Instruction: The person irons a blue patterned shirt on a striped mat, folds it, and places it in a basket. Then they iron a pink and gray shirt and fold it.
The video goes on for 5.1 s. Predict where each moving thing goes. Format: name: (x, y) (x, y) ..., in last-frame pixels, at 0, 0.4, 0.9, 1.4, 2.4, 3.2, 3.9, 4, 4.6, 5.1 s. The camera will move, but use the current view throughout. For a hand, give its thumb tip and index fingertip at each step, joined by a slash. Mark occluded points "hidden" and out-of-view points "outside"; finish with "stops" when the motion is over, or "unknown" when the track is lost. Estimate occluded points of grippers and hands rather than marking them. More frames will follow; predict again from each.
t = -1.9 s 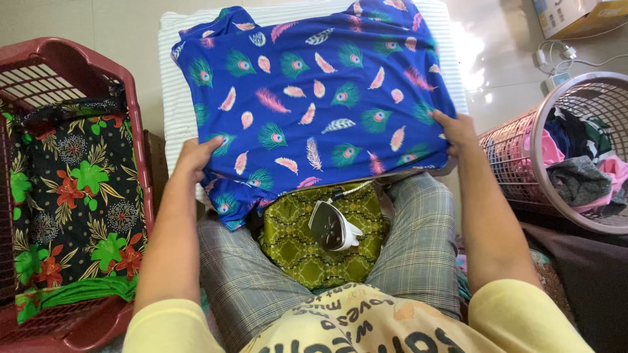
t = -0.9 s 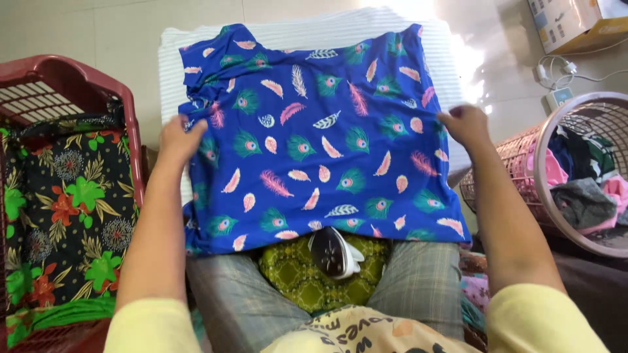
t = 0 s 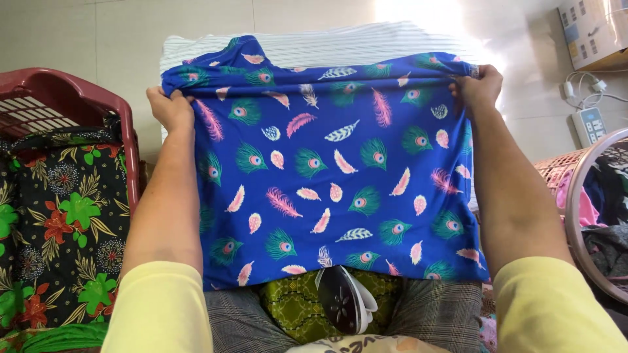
blue feather-patterned shirt: (329, 165) (321, 162) (319, 165) (317, 177) stops
white electric iron: (345, 299) (345, 299) (345, 299) (337, 290) (327, 165) (409, 152) (427, 129) (421, 132) (438, 162) (397, 167)
left hand: (176, 90)/(168, 89) (285, 170)/(266, 136) (303, 243)/(287, 200) (294, 203)/(278, 170) (298, 198)/(271, 164) (315, 262)/(316, 214) (315, 264)/(316, 215) (318, 255)/(311, 209) (318, 190)/(291, 158) (343, 182)/(325, 151)
right hand: (458, 77)/(468, 72) (449, 134)/(476, 133) (457, 178)/(471, 182) (351, 325)/(351, 303) (316, 165)/(330, 138) (407, 152)/(422, 133) (424, 129)/(442, 117) (417, 128)/(434, 114) (436, 160)/(455, 150) (398, 171)/(412, 150)

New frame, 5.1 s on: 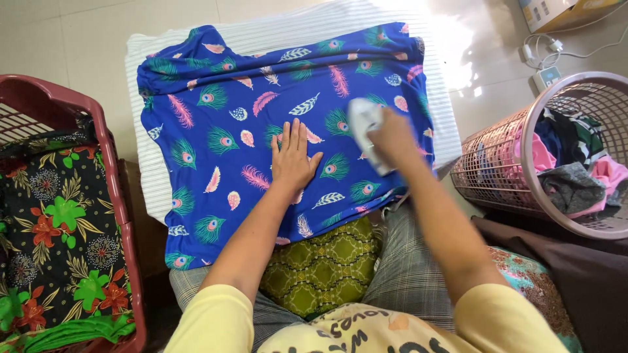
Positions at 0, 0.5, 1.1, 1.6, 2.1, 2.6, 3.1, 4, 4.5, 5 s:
white electric iron: (373, 134) (358, 145) (377, 118) (379, 98) (303, 132) (367, 97) (381, 110) (281, 132) (176, 161) (205, 140)
left hand: (321, 152)/(300, 123) (311, 145)/(285, 117) (266, 132)/(252, 109) (223, 126)/(196, 106) (213, 127)/(187, 111) (212, 130)/(186, 115) (196, 125)/(166, 110) (290, 126)/(269, 111) (167, 145)/(147, 135) (200, 124)/(179, 110)
right hand: (372, 135)/(384, 114) (358, 145)/(369, 129) (376, 117)/(388, 101) (374, 94)/(387, 79) (306, 129)/(310, 116) (364, 93)/(376, 76) (384, 96)/(396, 89) (348, 117)/(362, 95) stops

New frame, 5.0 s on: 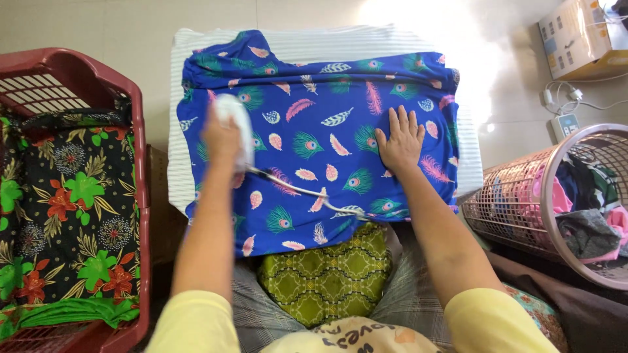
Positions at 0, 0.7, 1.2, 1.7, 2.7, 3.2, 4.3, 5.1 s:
white electric iron: (234, 132) (259, 155) (224, 162) (214, 131) (181, 135) (295, 120) (440, 128) (422, 142)
left hand: (231, 116)/(214, 100) (261, 147)/(243, 131) (220, 149)/(199, 132) (208, 109)/(191, 94) (168, 115)/(160, 113) (290, 110)/(283, 91) (268, 132)/(244, 112) (305, 197)/(272, 154)
right hand: (377, 132)/(393, 110) (378, 130)/(393, 109) (378, 131)/(393, 110) (379, 132)/(393, 110) (379, 131)/(393, 109) (305, 108)/(303, 110) (440, 123)/(459, 116) (423, 139)/(443, 126)

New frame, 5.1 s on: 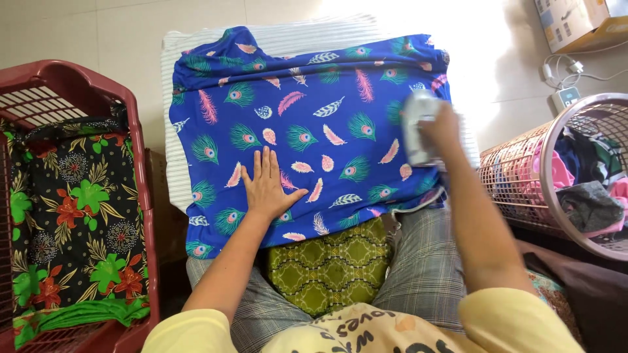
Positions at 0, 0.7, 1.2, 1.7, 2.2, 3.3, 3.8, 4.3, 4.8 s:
blue feather-patterned shirt: (314, 142) (314, 142) (314, 142) (314, 142) (314, 145) (322, 170) (327, 178) (321, 174) (321, 174)
white electric iron: (421, 127) (362, 188) (330, 273) (344, 280) (348, 285) (348, 285) (348, 285) (348, 285) (323, 260)
left hand: (306, 191)/(270, 151) (295, 191)/(261, 157) (269, 196)/(241, 171) (216, 172)/(180, 160) (220, 144)/(194, 144) (207, 126)/(192, 115) (195, 101)/(189, 101) (257, 114)/(245, 94) (274, 147)/(264, 123)
right hand: (421, 124)/(440, 109) (368, 213)/(366, 206) (349, 297)/(334, 287) (367, 293)/(350, 276) (427, 134)/(448, 129) (447, 108)/(459, 97) (445, 82)/(458, 80) (395, 292)/(368, 265) (334, 281)/(331, 257)

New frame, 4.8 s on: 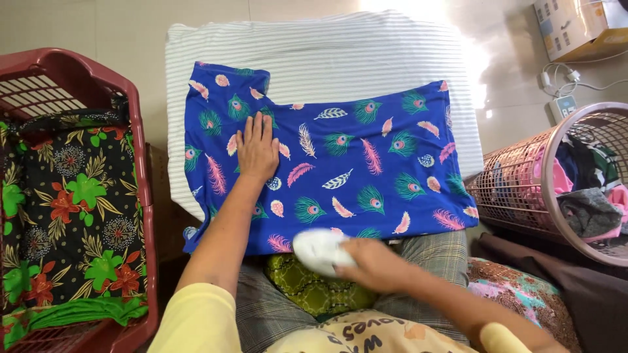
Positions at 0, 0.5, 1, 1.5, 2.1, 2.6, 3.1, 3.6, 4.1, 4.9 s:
blue feather-patterned shirt: (324, 173) (324, 173) (324, 173) (324, 173) (317, 166) (314, 163) (313, 164) (311, 161) (318, 160) (316, 160)
white electric iron: (324, 252) (318, 142) (347, 132) (388, 145) (412, 144) (393, 133) (372, 165) (394, 159) (423, 115) (372, 132)
left hand: (277, 140)/(267, 116) (283, 147)/(264, 118) (288, 148)/(262, 115) (291, 141)/(284, 118) (321, 109)/(317, 96) (338, 90)/(335, 88) (339, 93)/(336, 85) (381, 88)/(378, 79) (372, 89)/(371, 74) (282, 110)/(285, 102)
right hand: (336, 270)/(334, 247) (303, 129)/(321, 125) (345, 130)/(367, 101) (385, 146)/(404, 127) (409, 143)/(428, 129) (392, 133)/(408, 120) (381, 169)/(392, 155) (400, 160)/(414, 149) (422, 109)/(443, 103) (371, 132)/(385, 117)

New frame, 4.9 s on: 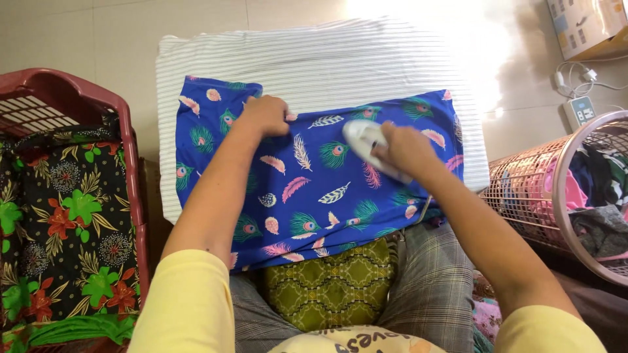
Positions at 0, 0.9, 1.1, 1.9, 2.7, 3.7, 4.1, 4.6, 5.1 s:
white electric iron: (375, 149) (296, 181) (321, 137) (290, 148) (234, 192) (231, 168) (251, 140) (246, 130) (237, 127)
left hand: (281, 127)/(284, 119) (263, 120)/(260, 107) (255, 119)/(241, 94) (197, 145)/(185, 144) (188, 164)/(185, 166) (191, 147)/(181, 144) (236, 103)/(230, 85) (205, 85)/(202, 76) (191, 103)/(178, 105)
right hand: (372, 152)/(387, 137) (302, 190)/(308, 173) (317, 135)/(328, 120) (286, 153)/(298, 132) (233, 198)/(238, 177) (226, 174)/(240, 150) (249, 145)/(258, 127) (247, 133)/(251, 116) (236, 128)/(240, 109)

